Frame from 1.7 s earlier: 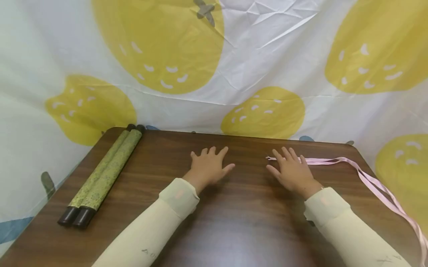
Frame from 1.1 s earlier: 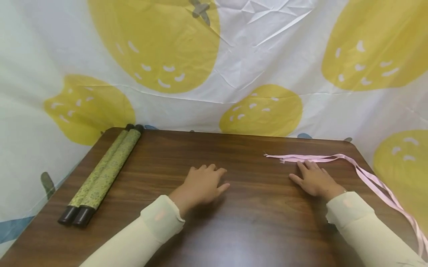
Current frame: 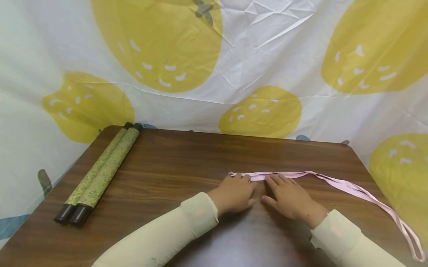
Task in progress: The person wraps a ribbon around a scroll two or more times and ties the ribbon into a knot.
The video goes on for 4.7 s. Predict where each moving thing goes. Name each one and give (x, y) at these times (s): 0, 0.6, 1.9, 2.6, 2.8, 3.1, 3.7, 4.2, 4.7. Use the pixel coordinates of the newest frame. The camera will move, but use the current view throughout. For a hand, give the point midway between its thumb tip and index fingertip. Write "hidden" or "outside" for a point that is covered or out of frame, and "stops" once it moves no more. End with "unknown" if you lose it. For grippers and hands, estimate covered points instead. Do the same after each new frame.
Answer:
green patterned scroll: (104, 168) (104, 168) (104, 168) (104, 168) (108, 165) (111, 164) (113, 167) (152, 171) (198, 183)
pink ribbon: (348, 187) (345, 183) (282, 196) (266, 192) (261, 191) stops
left hand: (248, 189) (247, 190) (161, 187) (132, 165) (117, 163) (116, 164) (120, 162) (155, 166) (200, 174)
right hand: (258, 182) (262, 173) (286, 168) (259, 190) (258, 197) (257, 195) (255, 193) unknown

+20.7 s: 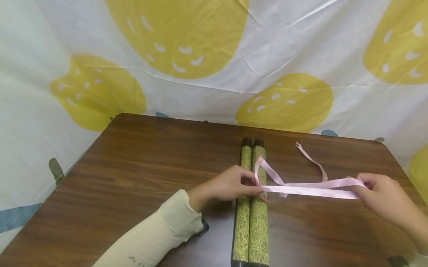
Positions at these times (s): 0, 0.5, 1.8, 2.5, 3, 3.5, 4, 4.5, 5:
pink ribbon: (284, 188) (287, 191) (263, 185) (261, 184) (261, 179) (260, 183) (257, 186) stops
left hand: (254, 188) (254, 189) (251, 182) (252, 178) (252, 180) (253, 180) (257, 182) (254, 183) (251, 182)
right hand: (341, 185) (327, 208) (253, 189) (252, 186) stops

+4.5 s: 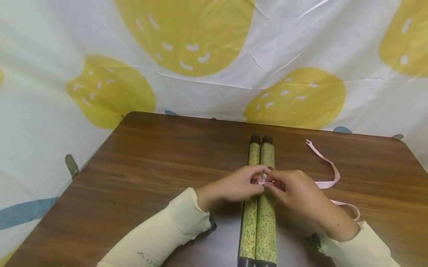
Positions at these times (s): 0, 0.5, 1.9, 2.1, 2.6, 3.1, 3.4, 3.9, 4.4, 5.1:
left hand: (262, 180) (259, 180) (254, 179) (253, 177) (245, 169) (235, 167) (222, 163) (215, 163) (188, 166) (172, 173)
right hand: (257, 183) (259, 181) (260, 180) (260, 181) (262, 182) (261, 183) (265, 183) (281, 185) (304, 187) (311, 197)

